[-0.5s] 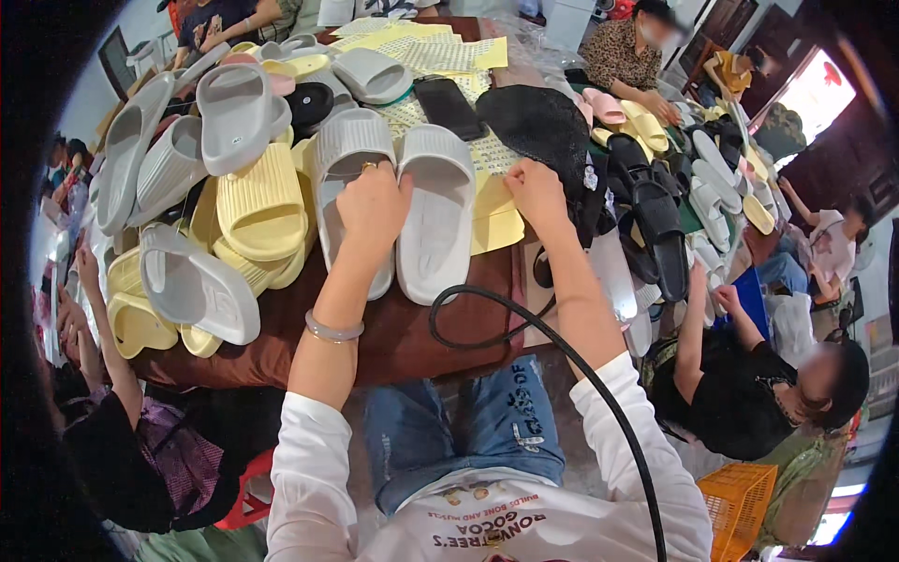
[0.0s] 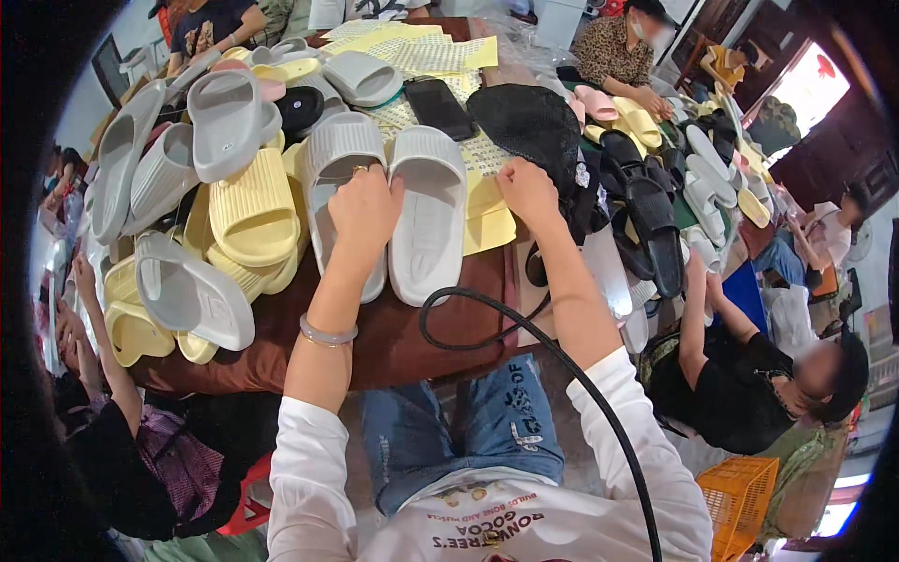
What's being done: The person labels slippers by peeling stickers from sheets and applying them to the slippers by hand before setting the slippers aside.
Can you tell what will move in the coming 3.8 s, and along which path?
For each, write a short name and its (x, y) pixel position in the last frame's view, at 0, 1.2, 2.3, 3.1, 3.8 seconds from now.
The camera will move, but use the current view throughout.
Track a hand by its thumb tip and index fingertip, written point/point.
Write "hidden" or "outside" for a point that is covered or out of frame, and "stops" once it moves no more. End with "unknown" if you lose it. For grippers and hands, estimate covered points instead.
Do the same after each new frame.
pair of light gray slippers: (386, 207) (389, 205) (383, 182) (376, 196) (371, 195)
small white sticker: hidden hidden hidden (457, 184) (432, 240)
left hand: (400, 178)/(374, 186) (397, 179)/(373, 185) (382, 158)/(363, 172) (389, 164)/(366, 164) (388, 163)/(367, 166)
right hand: (502, 175)/(509, 176) (501, 173)/(508, 174) (492, 150)/(491, 154) (460, 181)/(467, 173) (438, 234)/(439, 217)

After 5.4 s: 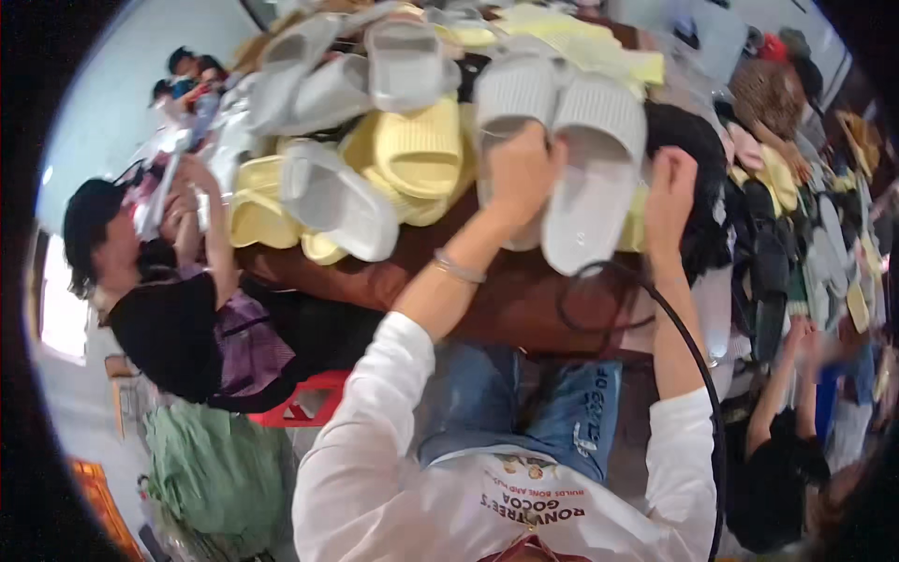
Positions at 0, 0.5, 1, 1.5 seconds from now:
pair of light gray slippers: (556, 155) outside (305, 36) (310, 18)
left hand: (552, 140)/(529, 144) outside (291, 26)/(283, 29) (607, 100)/(570, 99)
right hand: (652, 157)/(653, 151) (600, 191)/(600, 189) (590, 185)/(591, 181) (588, 192)/(589, 181)

